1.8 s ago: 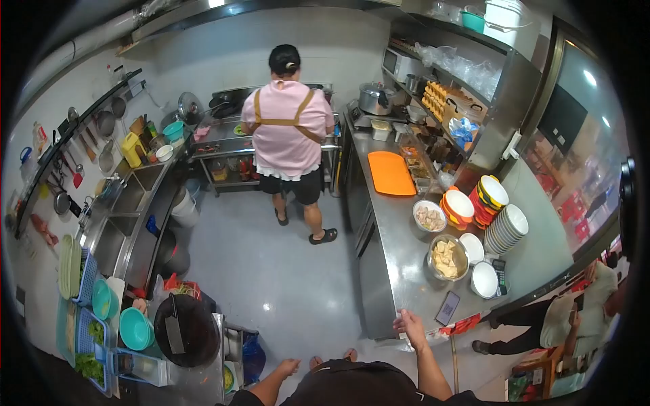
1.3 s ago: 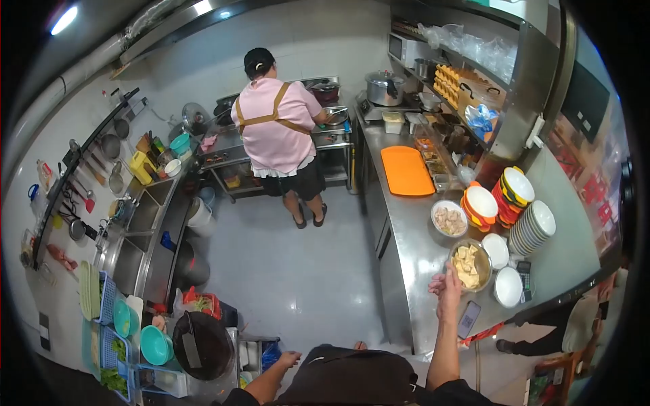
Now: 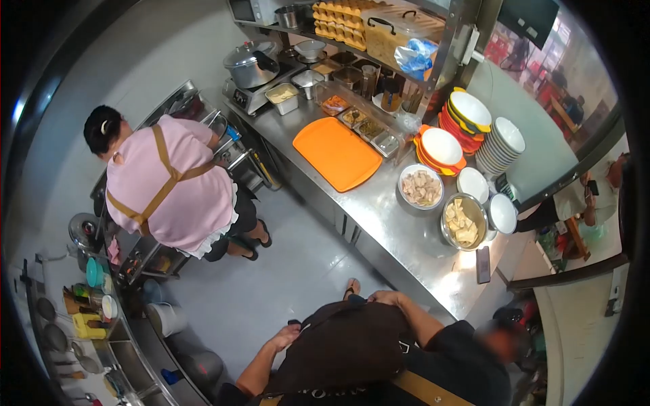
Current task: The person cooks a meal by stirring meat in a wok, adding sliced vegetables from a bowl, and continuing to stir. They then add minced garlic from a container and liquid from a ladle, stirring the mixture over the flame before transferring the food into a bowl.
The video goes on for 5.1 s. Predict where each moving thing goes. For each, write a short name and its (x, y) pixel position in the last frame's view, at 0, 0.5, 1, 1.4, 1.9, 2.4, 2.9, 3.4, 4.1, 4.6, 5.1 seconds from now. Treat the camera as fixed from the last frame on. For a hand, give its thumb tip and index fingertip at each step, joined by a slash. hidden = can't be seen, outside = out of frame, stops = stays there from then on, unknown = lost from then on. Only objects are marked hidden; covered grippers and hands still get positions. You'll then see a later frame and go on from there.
left hand: (302, 334)/(304, 330) (344, 221)/(331, 206) (315, 245)/(314, 240) (230, 301)/(226, 299) (225, 346)/(227, 345) (193, 350)/(198, 351) (179, 325)/(181, 323) (158, 306)/(161, 308) (126, 266)/(129, 265) (130, 264)/(132, 262) (128, 261)/(129, 257)
right hand: (369, 311)/(369, 311) (377, 319)/(376, 313) (346, 311)/(349, 308) (326, 312)/(328, 308) (295, 322)/(295, 317) (221, 316)/(227, 312) (188, 290)/(192, 287) (175, 275)/(180, 274) (141, 259)/(144, 258) (139, 248)/(141, 256) (145, 208)/(149, 209)

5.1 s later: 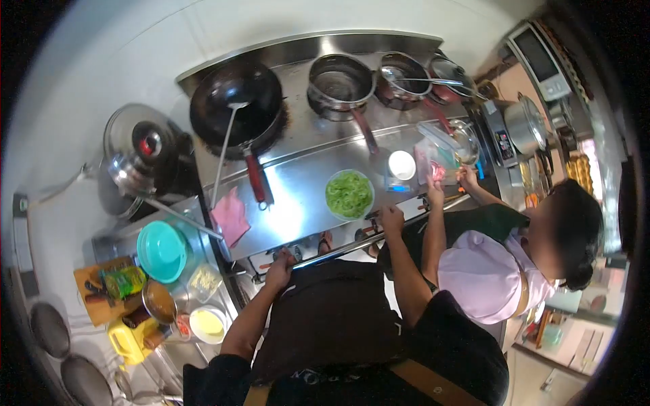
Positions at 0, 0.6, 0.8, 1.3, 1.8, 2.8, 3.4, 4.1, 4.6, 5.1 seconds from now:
green long-nosed gas lighter: hidden hidden hidden (457, 161) (457, 161) (457, 161) (457, 161) (463, 167) (447, 238) (423, 302)
left hand: (290, 267)/(289, 257) (294, 274)/(291, 256) (295, 280)/(293, 257) (297, 283)/(294, 261) (359, 318)/(351, 303) (436, 261)/(431, 250) (430, 156)/(429, 158) (439, 187)/(434, 184) (408, 349)/(402, 345) (353, 356)/(344, 352)
right hand: (384, 207)/(383, 209) (370, 219)/(369, 219) (381, 281)/(379, 280) (395, 356)/(391, 357) (425, 359)/(420, 361) (490, 187)/(487, 182) (483, 179)/(484, 172) (467, 178)/(469, 175) (476, 225)/(474, 225) (428, 306)/(427, 303)

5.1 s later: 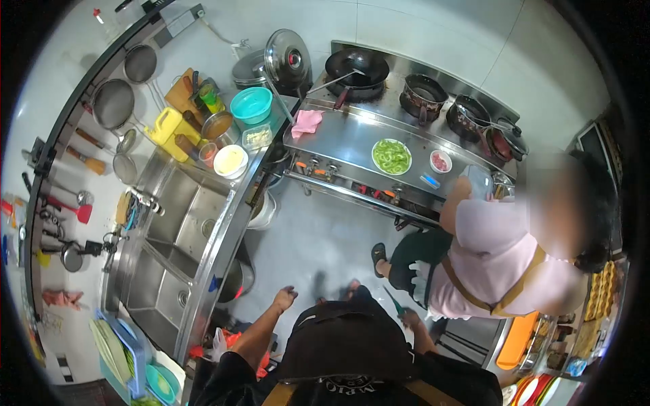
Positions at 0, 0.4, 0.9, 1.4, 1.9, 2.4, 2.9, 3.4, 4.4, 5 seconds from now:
green long-nosed gas lighter: (396, 304) (356, 169) (387, 100) (379, 92) (381, 91) (366, 140) (391, 155) (419, 161) hidden (399, 147)
long metal wok spatula: (333, 81) (333, 81) (333, 81) (333, 81) (333, 81) (333, 81) (333, 81) (333, 81) (336, 81) (361, 71)
stove gas valve handle: (308, 166) (308, 166) (319, 167) (318, 178) (316, 175) (317, 172) (318, 172) (315, 163) (311, 176) (312, 174)
left hand: (296, 294)/(293, 288) (294, 230)/(292, 224) (323, 171)/(326, 162) (322, 175)/(323, 174) (321, 176)/(323, 174) (321, 174)/(323, 174) (320, 173)/(321, 174) (321, 165)/(321, 165) (312, 174)/(314, 177) (323, 177)/(317, 179)
right hand: (398, 314)/(398, 312) (359, 184)/(358, 184) (385, 102)/(391, 106) (380, 94)/(383, 92) (384, 94)/(386, 91) (358, 147)/(370, 145) (383, 162)/(398, 158) (412, 167)/(425, 169) (314, 87)/(315, 91) (347, 75)/(349, 77)

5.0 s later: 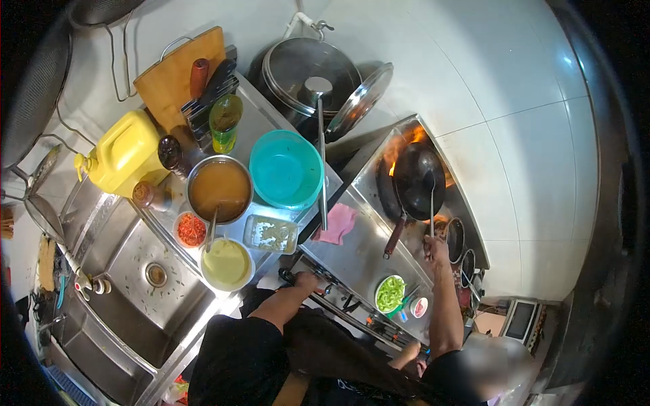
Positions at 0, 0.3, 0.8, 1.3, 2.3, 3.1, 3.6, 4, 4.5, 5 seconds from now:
long metal wok spatula: (432, 211) (440, 220) (439, 225) (416, 204) (219, 305) (425, 228) (425, 226) (422, 196) (338, 189) (268, 242)
small metal oil ladle: (212, 228) (212, 228) (212, 228) (212, 228) (212, 228) (212, 228) (212, 228) (212, 228) (212, 228) (197, 191)
left hand: (322, 293)/(311, 283) (324, 295)/(311, 279) (311, 283)/(310, 282) (314, 295)/(314, 281) (260, 311)/(257, 301) (266, 290)/(266, 279) (272, 284)/(271, 274) (272, 304)/(266, 294) (241, 270)/(224, 263) (200, 197)/(199, 190)
right hand: (428, 237)/(428, 240) (439, 245)/(439, 248) (452, 253)/(449, 254) (428, 237)/(426, 233) (304, 327)/(308, 318) (421, 282)/(414, 280) (445, 254)/(446, 254) (434, 229)/(435, 225) (386, 281)/(388, 269) (327, 308)/(326, 291)

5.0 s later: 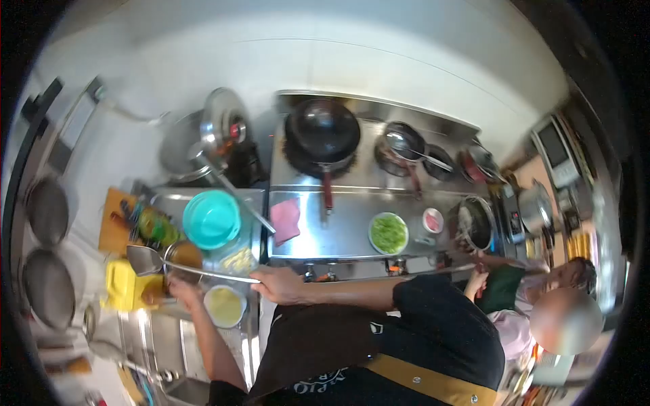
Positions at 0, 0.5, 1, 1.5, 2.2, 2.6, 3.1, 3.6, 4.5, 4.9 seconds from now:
long metal wok spatula: (198, 271) (226, 237) (210, 254) (227, 260) (374, 143) (388, 139) (392, 151) (400, 156) (408, 154) (381, 166)
small metal oil ladle: (175, 274) (176, 277) (165, 291) (176, 269) (344, 129) (350, 123) (351, 129) (363, 137) (365, 140) (337, 160)
left hand: (175, 276)/(174, 272) (171, 290)/(176, 283) (157, 309)/(163, 301) (164, 284)/(172, 277) (343, 137)/(340, 134) (348, 130)/(345, 127) (335, 136)/(335, 133) (351, 141)/(349, 138) (353, 145)/(350, 142) (327, 175)/(324, 169)
right hand: (256, 288)/(252, 277) (268, 271)/(267, 265) (252, 275)/(251, 267) (273, 270)/(269, 275) (400, 178)/(396, 169) (409, 171)/(405, 161) (407, 172)/(406, 176) (413, 175)/(411, 179) (425, 171)/(424, 175) (406, 180)/(400, 182)

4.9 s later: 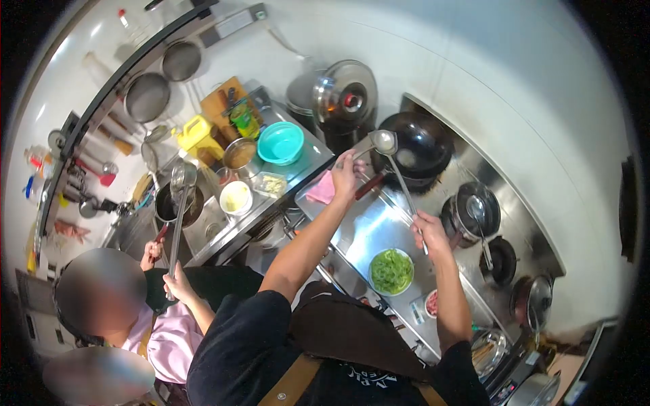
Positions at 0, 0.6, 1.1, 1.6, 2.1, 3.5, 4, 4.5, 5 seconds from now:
long metal wok spatula: (402, 185) (379, 161) (431, 175) (413, 166) (438, 188) (436, 174) (436, 183) (429, 178) (425, 173)
small metal oil ladle: (367, 150) (234, 157) (231, 165) hidden hidden hidden hidden hidden hidden
small white bowl: (434, 303) (434, 303) (434, 303) (434, 303) (434, 303) (372, 239) (399, 149) (418, 129) (362, 140)
raw meat slices: (433, 303) (433, 303) (433, 303) (433, 303) (433, 303) (372, 239) (399, 190) (419, 150) (419, 145)
left hand: (348, 155)/(354, 152) (233, 162)/(232, 159) (257, 173)/(250, 176) (350, 249)/(351, 244) (416, 308)/(416, 306) (361, 239)/(361, 234) (403, 150)/(389, 139) (419, 138)/(416, 120) (351, 136)/(351, 138)
right hand: (415, 217)/(411, 215) (396, 198)/(392, 196) (448, 192)/(453, 196) (403, 189)/(401, 193) (444, 209)/(444, 217) (463, 193)/(468, 194) (438, 216)/(438, 221) (432, 199)/(428, 207) (435, 204)/(436, 201)

